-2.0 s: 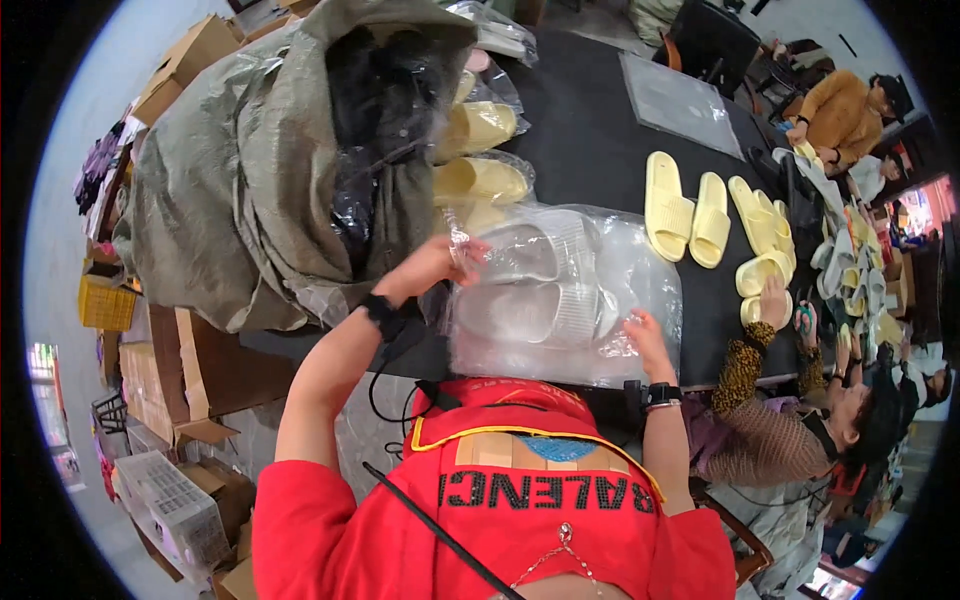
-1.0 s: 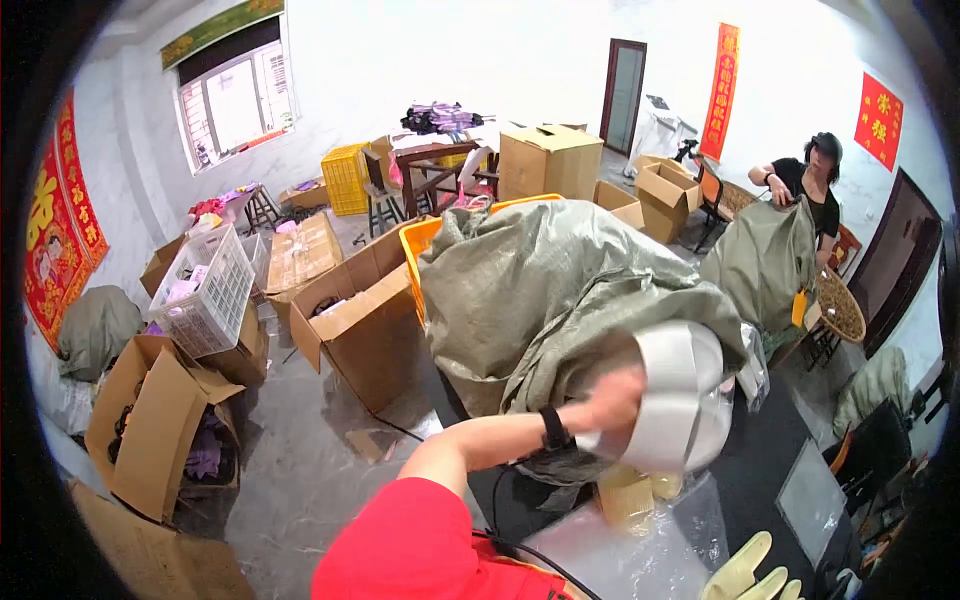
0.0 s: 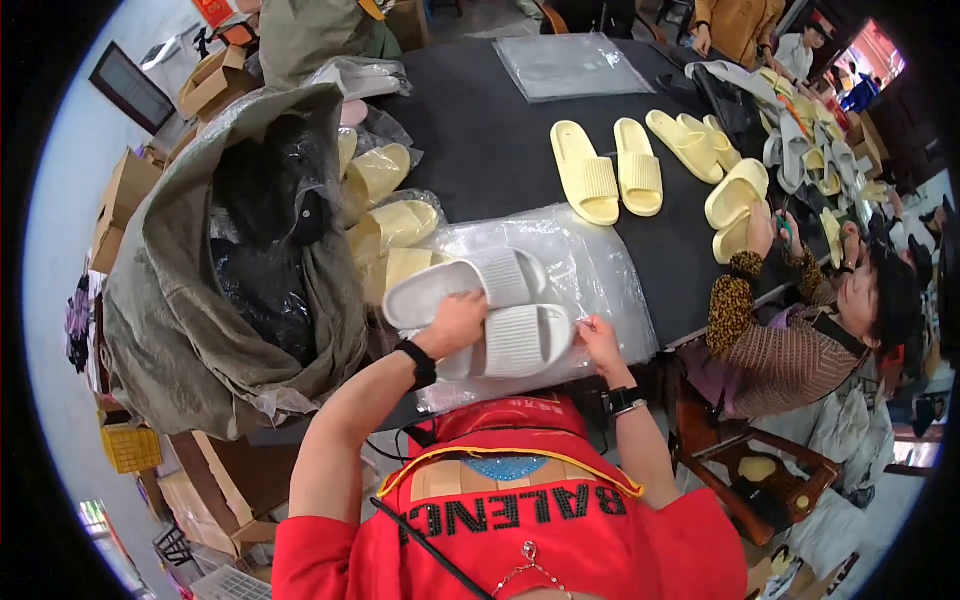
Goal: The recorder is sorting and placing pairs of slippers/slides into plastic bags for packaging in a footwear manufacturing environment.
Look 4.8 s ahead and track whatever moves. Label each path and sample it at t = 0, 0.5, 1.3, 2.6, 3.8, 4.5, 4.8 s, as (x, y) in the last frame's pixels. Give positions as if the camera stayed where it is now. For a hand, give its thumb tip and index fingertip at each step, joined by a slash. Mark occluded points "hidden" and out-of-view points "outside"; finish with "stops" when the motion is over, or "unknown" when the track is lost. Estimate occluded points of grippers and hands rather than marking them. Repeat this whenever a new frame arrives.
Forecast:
pair of white slides: (480, 315) (478, 287) (580, 209) (637, 164) (726, 183) stops
pair of yellow slides: (393, 247) (393, 247) (393, 247) (393, 247) (393, 247) (407, 249) (421, 230)
clear plastic slipper bag: (547, 300) (556, 295) (549, 327) (523, 320) (515, 299) stops
clear plastic slipper bag: (399, 240) (399, 240) (399, 240) (399, 240) (399, 240) (408, 245) (423, 229)
left hand: (480, 320)/(484, 308) (468, 316)/(470, 301) (509, 267)/(511, 253) (471, 322)/(474, 285) (490, 338)/(494, 312) (407, 239)/(373, 228) (377, 229)/(377, 224)
right hand: (577, 324)/(575, 327) (582, 347)/(593, 330) (595, 345)/(597, 330) (598, 278)/(594, 263) (605, 293)/(607, 270) (624, 283)/(623, 265) (619, 298)/(621, 282)

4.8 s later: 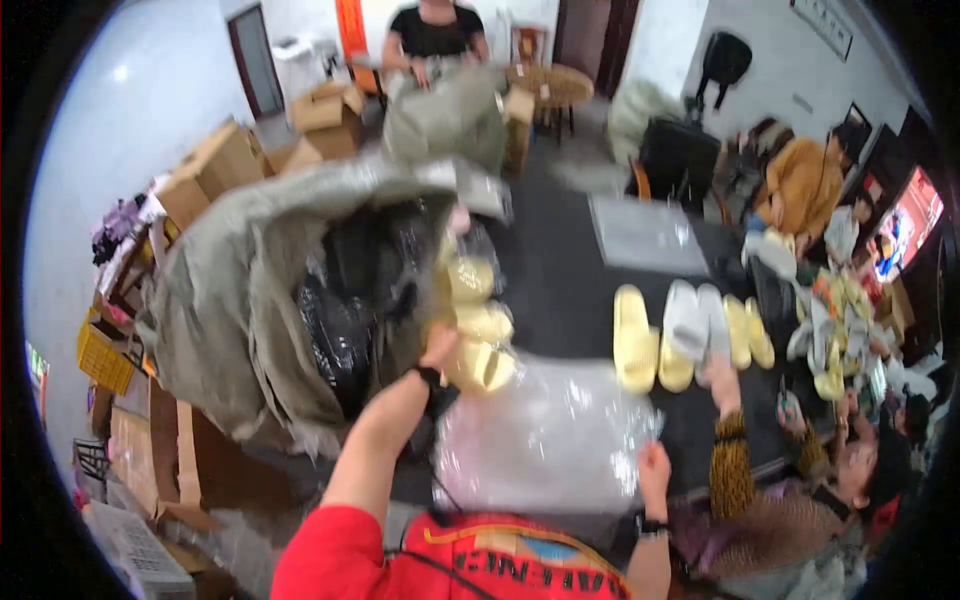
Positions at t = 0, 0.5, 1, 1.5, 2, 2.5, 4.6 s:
pair of yellow slides: (477, 345) (528, 376) (524, 439) (529, 436) (532, 439) (496, 425) (525, 458)
clear plastic slipper bag: (480, 345) (528, 377) (524, 433) (531, 424) (541, 425) (500, 391) (545, 436)
left hand: (439, 329)/(439, 325) (537, 369)/(529, 355) (474, 401)/(460, 384) (471, 388)/(475, 394) (515, 446)/(533, 432) (540, 458)/(545, 443) (529, 459)/(532, 447)
right hand: (632, 449)/(636, 436) (624, 415)/(632, 400) (581, 422)/(603, 406) (611, 401)/(609, 404) (600, 400)/(605, 400) (523, 358)/(525, 358) (600, 476)/(600, 477)

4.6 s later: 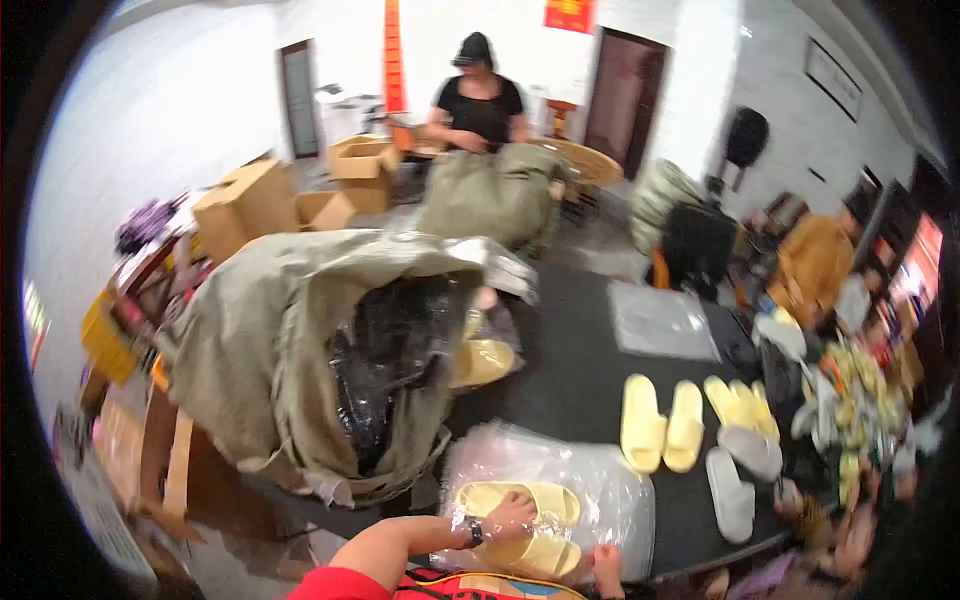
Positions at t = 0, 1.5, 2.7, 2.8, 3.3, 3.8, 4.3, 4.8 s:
pair of yellow slides: (522, 528) (572, 487) (472, 484) (501, 485) (558, 479) (628, 450) (717, 400) (688, 399)
clear plastic slipper bag: (543, 510) (530, 525) (525, 505) stops
left hand: (526, 529)/(530, 518) (571, 482)/(575, 472) (475, 476)/(480, 477) (507, 486)/(505, 482) (523, 485)/(530, 464) (494, 509)/(503, 501) (484, 509)/(489, 501) (408, 462)/(409, 449)
right hand: (596, 549)/(596, 550) (598, 553)/(604, 549) (567, 539)/(581, 514) (568, 529)/(582, 501) (605, 497)/(610, 484) (663, 488)/(667, 473) (716, 440)/(736, 435) (605, 514)/(613, 498)

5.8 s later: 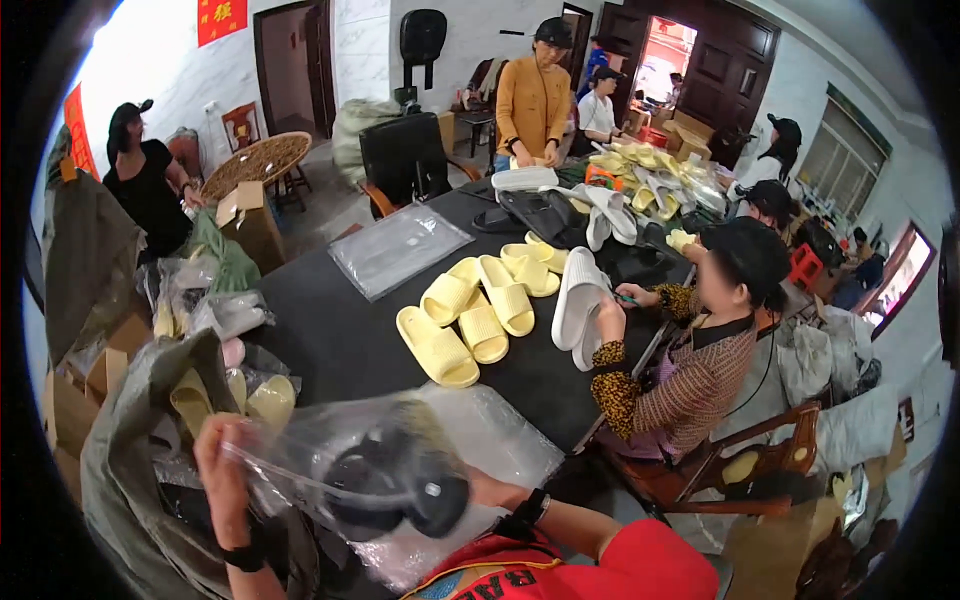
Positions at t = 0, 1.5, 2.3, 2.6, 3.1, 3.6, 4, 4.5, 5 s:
pair of black slides: (382, 477) (377, 455) (400, 476) (416, 465) (342, 512) (401, 431) (365, 477) (447, 451) (353, 462)
clear plastic slipper bag: (353, 465) (377, 455) (407, 477) (418, 465) (442, 469) (453, 467) (453, 463) (429, 477) (429, 477)
left hand: (231, 427)/(243, 433) (359, 484)/(348, 464) (390, 488)/(395, 472) (415, 487)/(418, 471) (332, 535)/(328, 521) (384, 451)/(379, 435) (359, 481)/(357, 472) (447, 451)/(447, 439) (356, 460)/(355, 449)
right hand: (447, 476)/(432, 458) (445, 421)/(452, 401) (481, 445)/(483, 441) (489, 455)/(492, 443) (546, 434)/(545, 433) (521, 479)/(520, 472) (529, 487)/(527, 481) (474, 526)/(458, 493) (467, 501)/(458, 470)

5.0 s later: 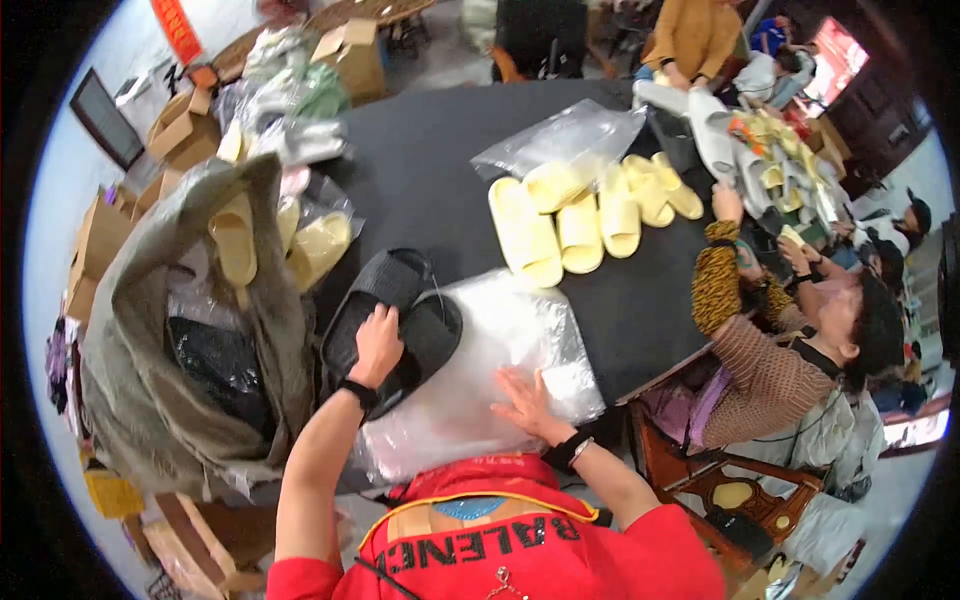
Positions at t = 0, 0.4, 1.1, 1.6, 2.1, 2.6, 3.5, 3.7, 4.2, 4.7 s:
pair of black slides: (390, 333) (460, 366) (522, 297) (507, 298) (584, 254) (653, 210) stops
left hand: (394, 330)/(397, 319) (455, 387)/(464, 375) (379, 386)/(380, 369) (379, 387)/(380, 374) (378, 384)/(379, 374) (378, 379)/(370, 367) (442, 376)/(437, 345) (445, 376)/(436, 349) (444, 385)/(435, 358) (443, 388)/(434, 363)
right hand: (491, 412)/(496, 374) (500, 401)/(519, 346) (566, 332)/(574, 299) (547, 317)/(553, 284) (629, 280)/(643, 255) (566, 322)/(579, 291) (572, 217)/(581, 214) (584, 201)/(598, 203) (574, 181)/(614, 190) (571, 177)/(617, 186)

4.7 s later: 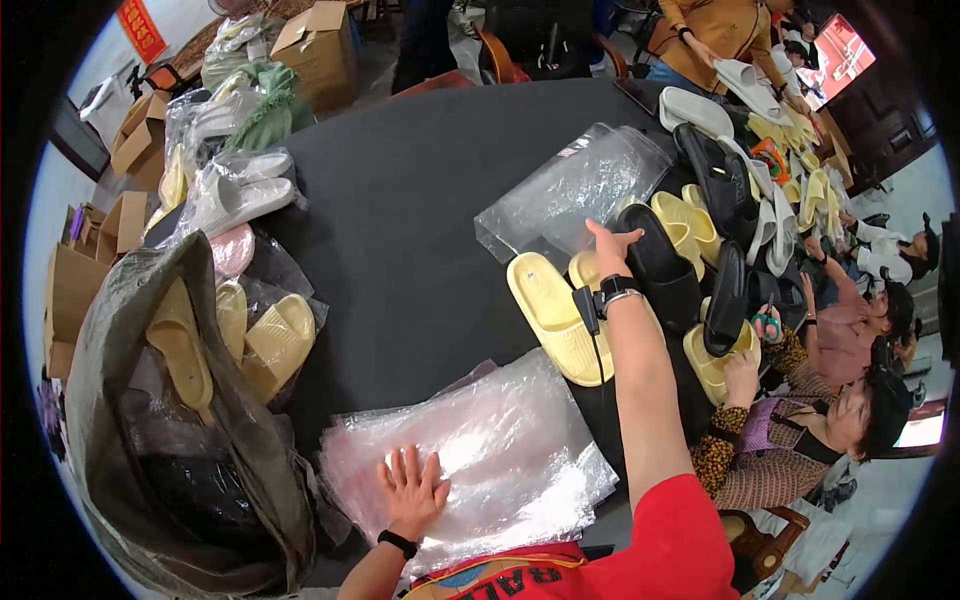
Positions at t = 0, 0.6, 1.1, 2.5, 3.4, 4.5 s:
flat empty clear plastic bags: (570, 192) (534, 178) (432, 164) (464, 513) (484, 483) (457, 476)
left hand: (445, 484)/(433, 459) (447, 487)/(433, 462) (450, 484)/(435, 459) (323, 494)/(368, 469) (433, 500)/(418, 485) (392, 420)/(368, 380)
right hand: (588, 223)/(640, 232) (544, 158)/(553, 123) (409, 174)/(391, 139) (552, 531)/(536, 533) (613, 431)/(625, 407) (548, 450)/(560, 418)

